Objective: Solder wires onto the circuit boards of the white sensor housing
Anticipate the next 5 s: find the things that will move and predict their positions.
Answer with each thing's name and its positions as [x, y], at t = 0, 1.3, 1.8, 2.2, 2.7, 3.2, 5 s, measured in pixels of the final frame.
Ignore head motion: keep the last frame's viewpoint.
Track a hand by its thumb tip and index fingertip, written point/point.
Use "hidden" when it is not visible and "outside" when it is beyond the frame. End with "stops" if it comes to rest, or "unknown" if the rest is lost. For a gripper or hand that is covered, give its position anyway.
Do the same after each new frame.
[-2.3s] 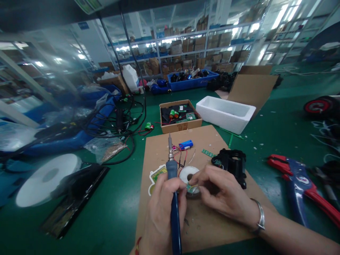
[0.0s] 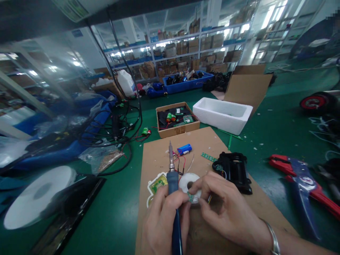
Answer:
blue-handled soldering iron: [173, 188] hidden hidden hidden [163, 188] [167, 188] [149, 209]
small green circuit board: [191, 198] [189, 198] [189, 198] [189, 199] [190, 199] [192, 200] [186, 230]
white sensor housing with green board: [158, 188] [158, 188] [158, 188] [158, 188] [163, 189] [158, 188] [171, 210]
right hand: [204, 200]/[206, 204] [206, 202]/[205, 205] [206, 203]/[205, 205] [205, 202]/[204, 204] [205, 202]/[206, 206] [205, 204]/[209, 208] [206, 182]/[209, 188]

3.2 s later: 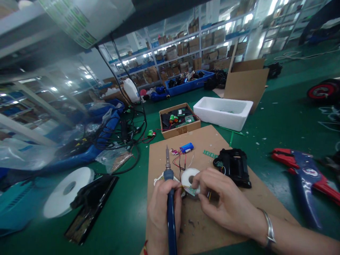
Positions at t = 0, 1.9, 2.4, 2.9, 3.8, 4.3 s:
blue-handled soldering iron: [169, 182] [153, 198] [172, 186] [170, 182] [174, 181] [170, 180]
small green circuit board: [191, 191] [185, 216] [193, 187] [191, 189] [193, 189] [188, 188]
white sensor housing with green board: [161, 182] [173, 200] [179, 196] [177, 193] [163, 185] [158, 186]
left hand: [176, 191]/[177, 186] [169, 207]/[161, 200] [178, 197]/[180, 188] [175, 195]/[180, 186] [184, 192]/[179, 180] [183, 192]/[176, 182]
right hand: [204, 195]/[206, 198] [204, 176]/[206, 181] [205, 177]/[206, 181] [201, 191]/[196, 192] [202, 192]/[201, 193] [200, 191]/[200, 195]

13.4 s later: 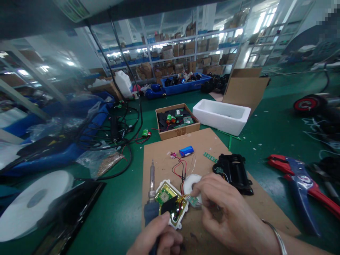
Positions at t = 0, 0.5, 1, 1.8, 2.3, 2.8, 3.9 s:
blue-handled soldering iron: hidden [171, 206] [177, 207] [178, 207] [178, 208] [178, 207] [189, 211]
short yellow wire: hidden hidden hidden [230, 239] [225, 229] [214, 198] hidden
right hand: [209, 207]/[207, 210] [209, 207]/[206, 211] [211, 207]/[210, 212] [236, 222]/[233, 231] [227, 218]/[228, 224] [220, 197]/[218, 204] [212, 204]/[209, 203]

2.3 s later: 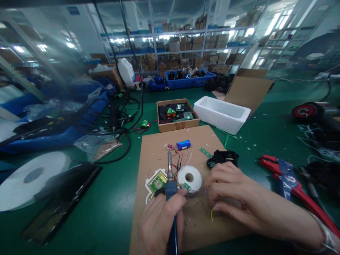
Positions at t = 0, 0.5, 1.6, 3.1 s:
blue-handled soldering iron: [171, 193] [171, 192] [181, 195] [169, 182]
short yellow wire: [212, 213] [205, 187] hidden [208, 193]
left hand: [177, 205]/[185, 198] [176, 205]/[187, 197] [194, 207]/[201, 209] [179, 192]/[185, 185]
right hand: [215, 205]/[215, 210] [211, 186]/[208, 192] [203, 192]/[200, 190] [196, 191]/[198, 196]

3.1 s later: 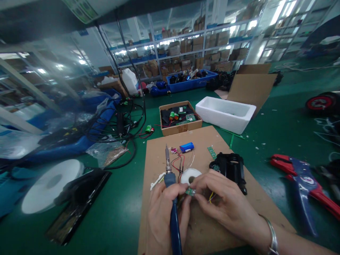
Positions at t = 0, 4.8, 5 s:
blue-handled soldering iron: [171, 186] [172, 193] [178, 192]
white sensor housing with green board: [159, 183] [163, 190] [163, 190]
left hand: [182, 195]/[187, 188] [184, 212]/[184, 198] [183, 205]/[188, 201]

